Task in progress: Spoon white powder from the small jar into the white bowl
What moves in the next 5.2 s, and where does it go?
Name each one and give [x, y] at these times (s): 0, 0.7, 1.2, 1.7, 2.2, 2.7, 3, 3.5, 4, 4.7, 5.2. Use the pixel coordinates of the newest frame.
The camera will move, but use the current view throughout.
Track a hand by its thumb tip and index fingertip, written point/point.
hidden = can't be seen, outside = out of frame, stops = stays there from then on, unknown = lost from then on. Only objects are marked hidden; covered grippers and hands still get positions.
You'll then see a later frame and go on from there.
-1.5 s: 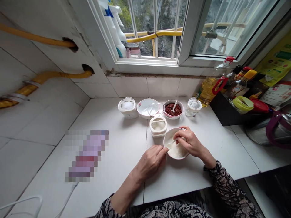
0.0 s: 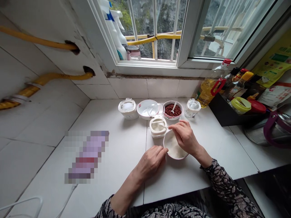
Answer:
small white plastic spoon: [165, 126] [172, 142] [172, 143] [173, 143] [174, 140] [174, 131] [164, 126] [175, 137] [172, 145] [176, 140] [177, 136]
right hand: [174, 129]/[167, 130] [177, 138]/[173, 142] [177, 139]/[173, 143] [178, 137]/[175, 142] [180, 134]/[178, 136] [182, 125]/[180, 127] [173, 128]/[167, 128] [182, 134]/[179, 137] [177, 140]/[173, 145] [182, 133]/[179, 138] [184, 128]/[181, 132]

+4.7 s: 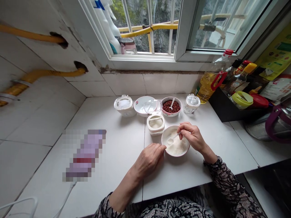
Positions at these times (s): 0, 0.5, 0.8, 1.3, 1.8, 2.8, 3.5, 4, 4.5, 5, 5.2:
small white plastic spoon: [174, 137] [175, 133] [170, 120] [175, 128] [171, 140] [173, 133] [172, 123] [169, 121] [170, 140] stops
right hand: [181, 130]/[177, 135] [182, 125]/[180, 128] [181, 119]/[177, 119] [184, 124]/[179, 128] [176, 134]/[172, 139] [181, 127]/[177, 129] [181, 119]/[178, 120] [180, 123]/[173, 124] [175, 134]/[172, 138] stops

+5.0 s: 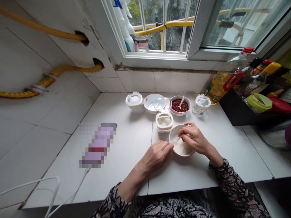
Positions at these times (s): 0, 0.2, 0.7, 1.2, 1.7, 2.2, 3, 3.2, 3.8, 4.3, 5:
small white plastic spoon: [178, 140] [178, 138] [183, 131] [182, 125] [176, 120] [182, 129] [179, 138] [179, 141] [183, 135] [183, 132] [179, 123]
right hand: [184, 134]/[180, 139] [184, 133]/[180, 137] [189, 125]/[188, 126] [191, 121]/[189, 122] [187, 124]/[181, 122] [190, 125]/[186, 126] [184, 132]/[183, 136] [183, 133]/[183, 139] [188, 128]/[188, 131] [191, 125]/[190, 127] [190, 123]/[187, 124]

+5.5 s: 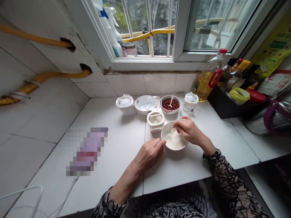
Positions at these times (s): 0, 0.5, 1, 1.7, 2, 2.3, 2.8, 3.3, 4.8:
small white plastic spoon: [172, 133] [173, 131] [172, 119] [174, 121] [172, 130] [171, 135] [173, 129] [164, 120] [174, 129]
right hand: [177, 124]/[174, 130] [178, 122]/[176, 127] [181, 114]/[179, 116] [183, 117]/[180, 119] [178, 124]/[174, 128] [175, 128]/[172, 133] [180, 121]/[178, 123] [172, 120]/[169, 122] [181, 121]/[180, 122]

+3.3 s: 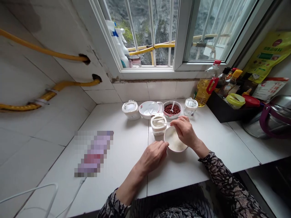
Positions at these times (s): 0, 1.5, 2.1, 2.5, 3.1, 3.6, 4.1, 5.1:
small white plastic spoon: [166, 124] [175, 132] [166, 124] [177, 134] [176, 136] [177, 138] [171, 121] [179, 137]
right hand: [173, 123]/[171, 125] [182, 124]/[180, 125] [175, 124]/[171, 127] [182, 127]/[179, 131] [181, 128]/[179, 132] [182, 128]/[180, 131] [181, 118]/[179, 119] [184, 129]/[182, 132]

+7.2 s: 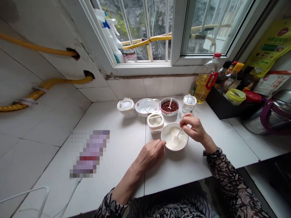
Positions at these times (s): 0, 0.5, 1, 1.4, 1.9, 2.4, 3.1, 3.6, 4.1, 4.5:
small white plastic spoon: [178, 134] [177, 135] [178, 133] [176, 132] [168, 120] [169, 122] [175, 136] [176, 135] [177, 134] [172, 127]
right hand: [184, 125]/[182, 130] [183, 125]/[181, 129] [183, 123]/[181, 125] [182, 122]/[181, 124] [178, 117]/[177, 117] [179, 120]/[176, 121] [181, 127]/[180, 130] [182, 126]/[180, 128] [183, 125]/[181, 127] [180, 120]/[179, 121]

